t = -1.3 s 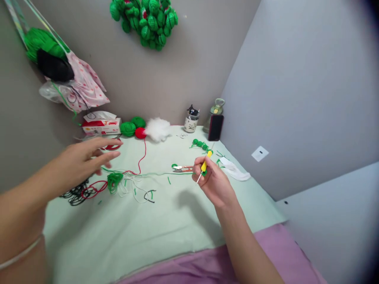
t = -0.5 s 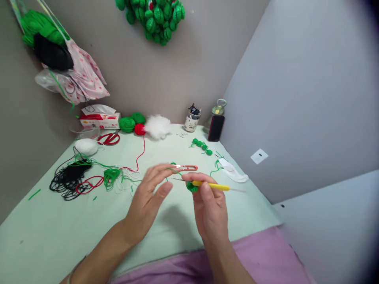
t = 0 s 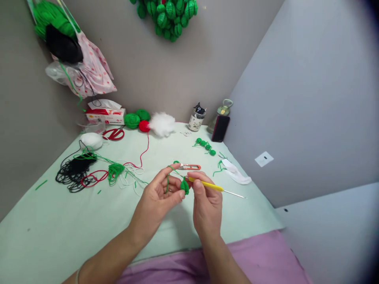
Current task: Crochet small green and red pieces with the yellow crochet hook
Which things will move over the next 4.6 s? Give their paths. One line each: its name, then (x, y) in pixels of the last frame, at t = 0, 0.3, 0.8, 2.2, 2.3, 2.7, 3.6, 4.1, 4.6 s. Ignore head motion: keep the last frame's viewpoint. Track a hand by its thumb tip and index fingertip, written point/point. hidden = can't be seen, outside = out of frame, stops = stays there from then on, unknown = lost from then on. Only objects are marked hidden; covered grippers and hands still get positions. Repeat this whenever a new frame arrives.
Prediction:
yellow crochet hook: (207, 185) (206, 186) (206, 201) (210, 181) (209, 188) (213, 185) (203, 206) (205, 196) (192, 209)
small green crochet piece: (185, 186) (178, 187) (174, 191) (170, 198) (174, 197) (171, 198) (173, 201) (170, 197) (173, 201)
left hand: (186, 188)/(181, 165) (181, 180)/(182, 168) (178, 179)/(181, 169) (180, 184)/(182, 171) (181, 185)/(178, 166) (178, 184)/(180, 171) (179, 183)/(180, 171) (180, 182)/(179, 170) (181, 180)/(173, 165)
right hand: (194, 180)/(188, 176) (191, 181)/(186, 179) (189, 189)/(184, 183) (200, 178)/(194, 181) (191, 186)/(184, 184) (199, 183)/(193, 183) (188, 192)/(181, 187) (184, 190)/(175, 184) (185, 190)/(177, 184)

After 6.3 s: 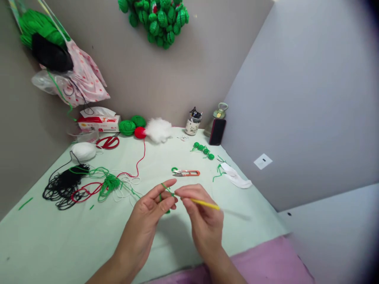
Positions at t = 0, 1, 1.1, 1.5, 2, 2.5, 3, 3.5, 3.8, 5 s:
yellow crochet hook: (204, 204) (201, 197) (207, 191) (202, 186) (210, 194) (211, 190) (200, 183) (186, 225) (206, 193) (202, 180)
small green crochet piece: (168, 210) (175, 204) (172, 219) (176, 201) (163, 206) (163, 210) (176, 222) (168, 215) (165, 210) (187, 194)
left hand: (175, 192)/(175, 179) (181, 202)/(179, 182) (181, 205)/(177, 181) (177, 197)/(175, 179) (174, 191)/(174, 177) (175, 192)/(174, 176) (183, 213)/(176, 178) (179, 192)/(178, 176) (176, 192)/(171, 174) (170, 206)/(173, 203)
right hand: (184, 200)/(173, 197) (189, 192)/(180, 193) (192, 189)/(185, 189) (193, 184)/(187, 186) (196, 191)/(188, 191) (199, 189)/(191, 190) (195, 180)/(190, 182) (183, 204)/(172, 197) (192, 191)/(185, 191) (200, 178)/(195, 176)

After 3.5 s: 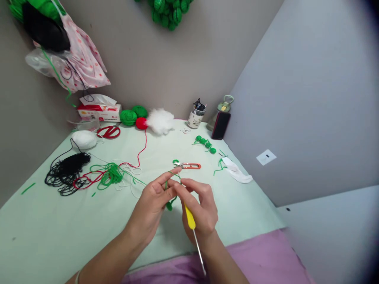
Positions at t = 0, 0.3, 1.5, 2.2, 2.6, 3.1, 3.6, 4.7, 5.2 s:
yellow crochet hook: (189, 215) (210, 185) (205, 173) (208, 173) (218, 176) (211, 183) (212, 183) (212, 190) (204, 217)
small green crochet piece: (170, 205) (168, 201) (190, 186) (197, 197) (202, 186) (190, 190) (192, 191) (189, 189) (189, 195)
small green crochet piece: (175, 162) (175, 162) (175, 162) (177, 161) (178, 168) (171, 181) (174, 183) (175, 184) (176, 187)
left hand: (182, 183)/(181, 168) (179, 183)/(174, 165) (172, 197)/(175, 194) (181, 156)/(180, 152) (179, 167)/(177, 168) (177, 181)/(169, 181) (175, 180)/(171, 181) (178, 182)/(175, 183) (179, 185)/(175, 184)
right hand: (186, 195)/(176, 187) (196, 183)/(188, 183) (204, 170)/(198, 169) (205, 170)/(199, 172) (209, 172)/(203, 174) (197, 180)/(192, 180) (199, 179)/(193, 180) (195, 186)/(189, 184) (188, 198)/(178, 192)

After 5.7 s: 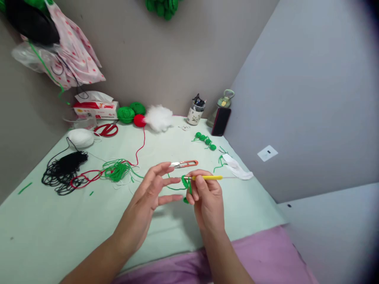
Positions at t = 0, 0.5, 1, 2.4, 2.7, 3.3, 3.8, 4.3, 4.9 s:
yellow crochet hook: (207, 178) (214, 185) (206, 209) (199, 217) (213, 194) (210, 190) (217, 196) (214, 203) (192, 219)
small green crochet piece: (186, 200) hidden hidden hidden (192, 199) (187, 202) (177, 200) (182, 205) (178, 200)
small green crochet piece: (186, 183) (187, 188) (180, 184) (174, 188) (172, 184) (182, 193) (173, 188) (179, 193) (173, 191)
left hand: (162, 173)/(172, 165) (176, 180)/(182, 181) (181, 181)/(174, 160) (184, 187)/(182, 168) (180, 184)/(180, 167) (185, 186)/(187, 174) (180, 184)/(183, 172) stops
right hand: (198, 174)/(192, 176) (199, 181)/(192, 182) (189, 194)/(183, 185) (188, 192)/(181, 187) (196, 187)/(191, 184) (193, 186)/(186, 184) (200, 188)/(194, 184) (196, 192)/(189, 186) (187, 196)/(177, 189)

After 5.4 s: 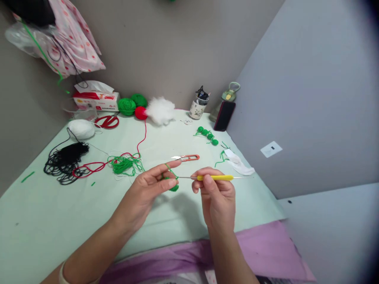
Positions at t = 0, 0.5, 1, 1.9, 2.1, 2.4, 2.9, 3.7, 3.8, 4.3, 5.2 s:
yellow crochet hook: (214, 178) (216, 188) (211, 182) (211, 202) (214, 181) (207, 181) (217, 177) (208, 185) (191, 206) (206, 171) (208, 172)
small green crochet piece: (175, 188) (180, 198) (177, 194) (184, 193) (170, 200) (179, 190) (168, 199) (181, 188) (182, 189) (188, 198) (175, 189)
small green crochet piece: (168, 181) (173, 193) (172, 197) (177, 193) (176, 190) (176, 192) (168, 191) (177, 187) (174, 190) (177, 186) (169, 189)
right hand: (204, 174)/(198, 175) (198, 182)/(192, 180) (198, 180)/(191, 177) (194, 186)/(187, 179) (201, 177)/(194, 176) (193, 178)/(186, 176) (207, 172)/(199, 175) (187, 180)/(179, 176) (184, 185)/(175, 177) (194, 168)/(187, 168) (198, 170)/(191, 171)

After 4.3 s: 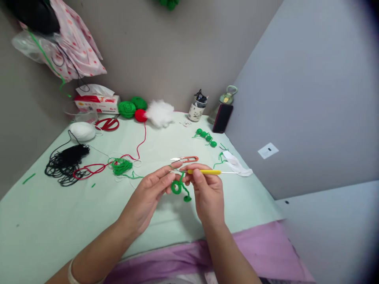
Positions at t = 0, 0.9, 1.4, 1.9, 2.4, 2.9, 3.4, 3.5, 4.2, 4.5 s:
yellow crochet hook: (204, 172) (206, 173) (171, 175) (160, 184) (157, 182) (158, 185) (157, 176) (158, 174) (168, 159) (167, 163)
small green crochet piece: (187, 198) (174, 190) (152, 181) (148, 182) (147, 181) hidden hidden hidden hidden hidden
small green crochet piece: (176, 187) (169, 190) (155, 173) (152, 177) (151, 175) (152, 177) (147, 174) (146, 174) (153, 177) (154, 177)
orange thread snips: (185, 159) (185, 159) (182, 160) (178, 154) (165, 151) (160, 160) (161, 153) stops
left hand: (178, 172)/(185, 164) (182, 174)/(181, 166) (164, 159)/(163, 157) (162, 162)/(163, 152) (157, 159)/(159, 152) (158, 162)/(161, 154) (154, 158)/(152, 152) (154, 158)/(152, 154) (161, 169)/(160, 170) (161, 169)/(162, 171)
right hand: (193, 169)/(186, 169) (197, 171)/(190, 172) (191, 160)/(183, 159) (188, 159)/(179, 154) (164, 158)/(172, 161) (163, 166)/(164, 166) (158, 169)/(159, 167) (154, 172)/(158, 179) (159, 161)/(169, 171) (159, 164)/(169, 173)

